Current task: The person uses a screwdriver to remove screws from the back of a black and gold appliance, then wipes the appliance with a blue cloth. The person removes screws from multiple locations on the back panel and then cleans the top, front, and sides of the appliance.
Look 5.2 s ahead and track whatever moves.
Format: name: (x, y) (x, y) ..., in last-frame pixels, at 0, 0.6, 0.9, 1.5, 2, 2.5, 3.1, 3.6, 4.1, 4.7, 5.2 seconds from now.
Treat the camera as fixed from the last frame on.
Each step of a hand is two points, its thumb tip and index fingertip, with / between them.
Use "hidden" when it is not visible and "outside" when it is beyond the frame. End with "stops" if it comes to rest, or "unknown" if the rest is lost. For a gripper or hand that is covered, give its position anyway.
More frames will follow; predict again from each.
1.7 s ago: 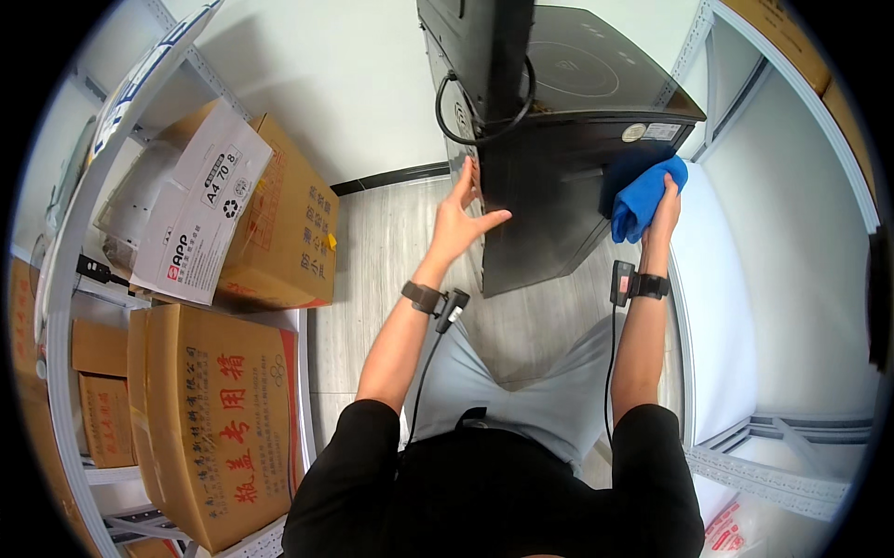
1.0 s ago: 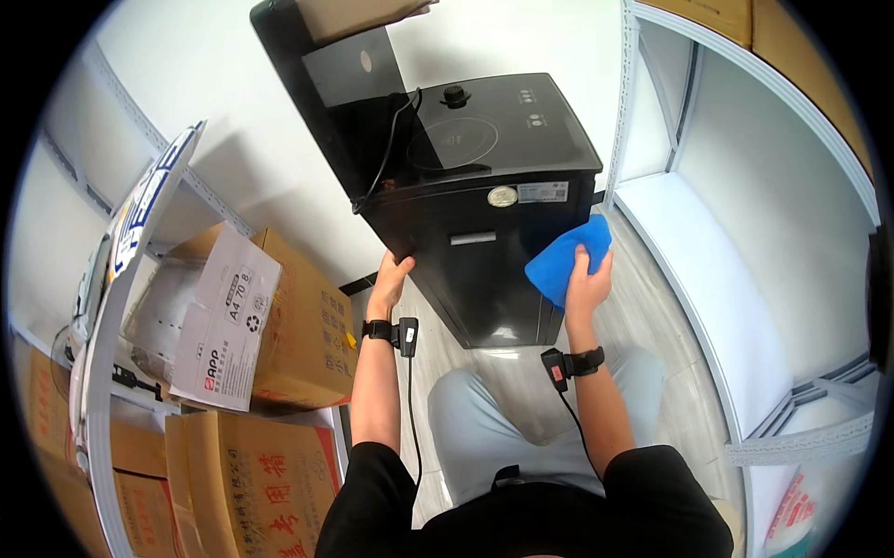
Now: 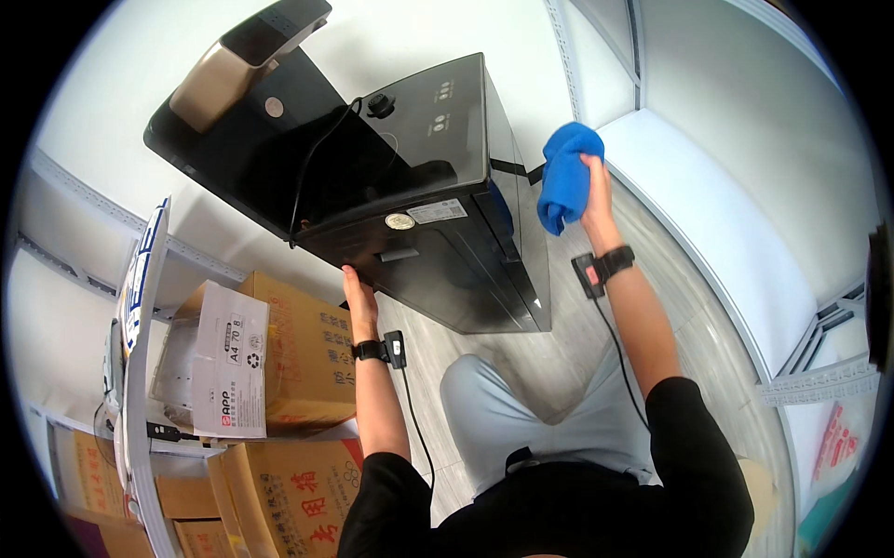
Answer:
black and gold water dispenser: (412, 216) (405, 196) (406, 198) (419, 175) (426, 186) (408, 174) (403, 154) (405, 179) (409, 176) (425, 180) (440, 191)
blue cloth: (566, 177) (505, 108) (507, 111) (569, 138) (570, 129) (487, 193) (388, 159) (458, 84) (471, 149) (540, 138) (566, 176)
left hand: (345, 264)/(351, 250) (403, 257)/(364, 270) (409, 258)/(360, 266) (385, 234)/(353, 222) (386, 234)/(355, 227) (395, 210)/(402, 194) (391, 218)/(356, 212) (395, 211)/(397, 197) (381, 225)/(391, 201) (379, 225)/(387, 201) (365, 236)/(376, 202)
right hand: (584, 154)/(573, 150) (499, 76)/(489, 90) (502, 82)/(495, 99) (574, 108)/(566, 115) (590, 103)/(575, 107) (463, 205)/(485, 152) (359, 222)/(341, 179) (431, 98)/(432, 76) (447, 220)/(460, 177) (514, 156)/(536, 139) (553, 174)/(569, 168)

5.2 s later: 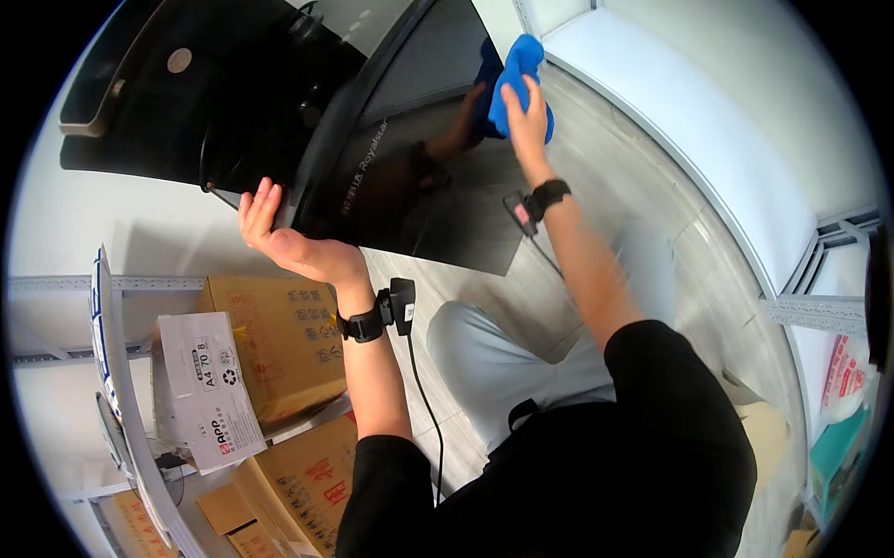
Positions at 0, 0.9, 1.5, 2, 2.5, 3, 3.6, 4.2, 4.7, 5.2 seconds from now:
black and gold water dispenser: (349, 146) (358, 154) (353, 150) (348, 143) (355, 132) (349, 149) (330, 176) (346, 158) (358, 156) (343, 149)
blue cloth: (520, 86) (506, 210) (514, 248) (533, 164) (524, 115) (544, 154) (509, 181) (470, 140) (514, 203) (422, 84)
left hand: (267, 239)/(276, 186) (249, 251)/(262, 193) (245, 264)/(241, 201) (242, 272)/(246, 207) (282, 222)/(272, 200) (269, 287)/(262, 253) (224, 307)/(221, 277) (358, 145)/(317, 120) (339, 137)/(307, 130) (334, 145)/(300, 135)
right hand: (503, 87)/(521, 77) (494, 209)/(511, 201) (520, 220)/(519, 227) (532, 139)/(540, 142) (497, 79)/(486, 94) (521, 119)/(516, 126) (517, 159)/(512, 165) (469, 152)/(463, 140) (496, 188)/(498, 184) (406, 88)/(396, 82)

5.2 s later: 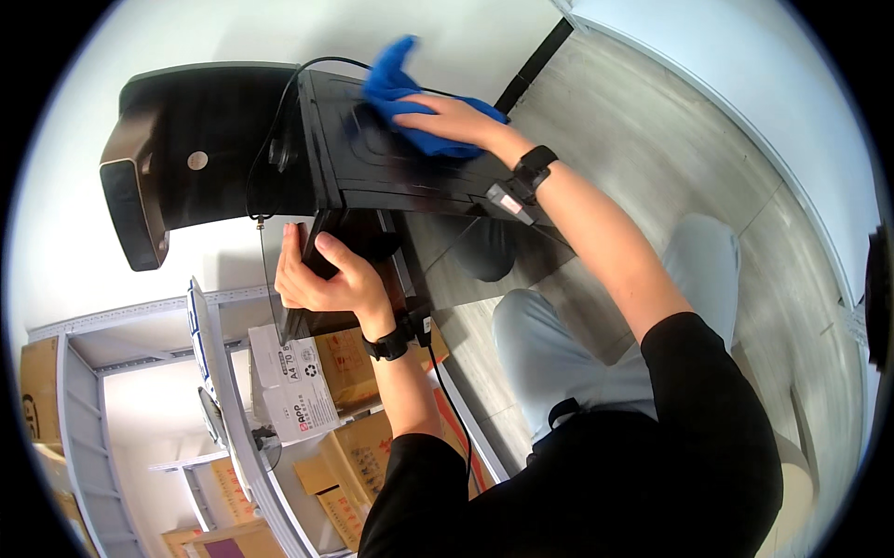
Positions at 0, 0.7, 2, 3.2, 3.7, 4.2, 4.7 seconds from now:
black and gold water dispenser: (363, 188) (380, 179) (369, 184) (308, 209) (258, 208) stops
blue cloth: (419, 109) (569, 199) (518, 146) (437, 133) (335, 133) (351, 154) (358, 86)
left hand: (315, 231)/(293, 224) (297, 249)/(281, 251) (292, 268)/(278, 256) (360, 208)/(316, 207) (387, 242)/(341, 215) (393, 260)/(356, 214) (379, 262)/(369, 234)
right hand: (398, 123)/(398, 110) (555, 187)/(561, 185) (506, 148)/(506, 142) (421, 135)/(422, 112) (331, 152)/(335, 140) (365, 177)/(363, 156) (338, 140)/(332, 132)

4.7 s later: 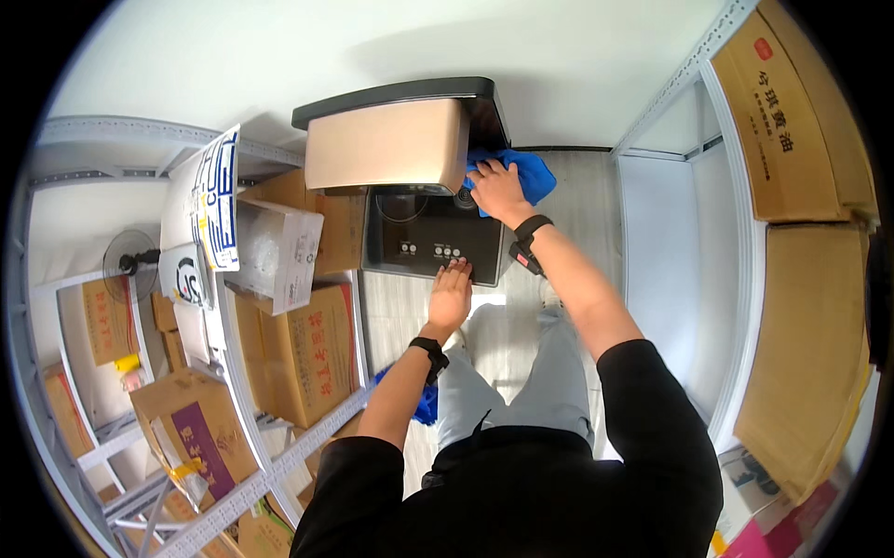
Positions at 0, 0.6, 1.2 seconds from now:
blue cloth: (513, 179) (512, 189) (461, 244)
left hand: (468, 282)/(468, 264) (472, 284)/(474, 264) (451, 258)/(448, 242)
right hand: (478, 190)/(475, 175) (472, 190)/(479, 173) (458, 215)/(457, 202)

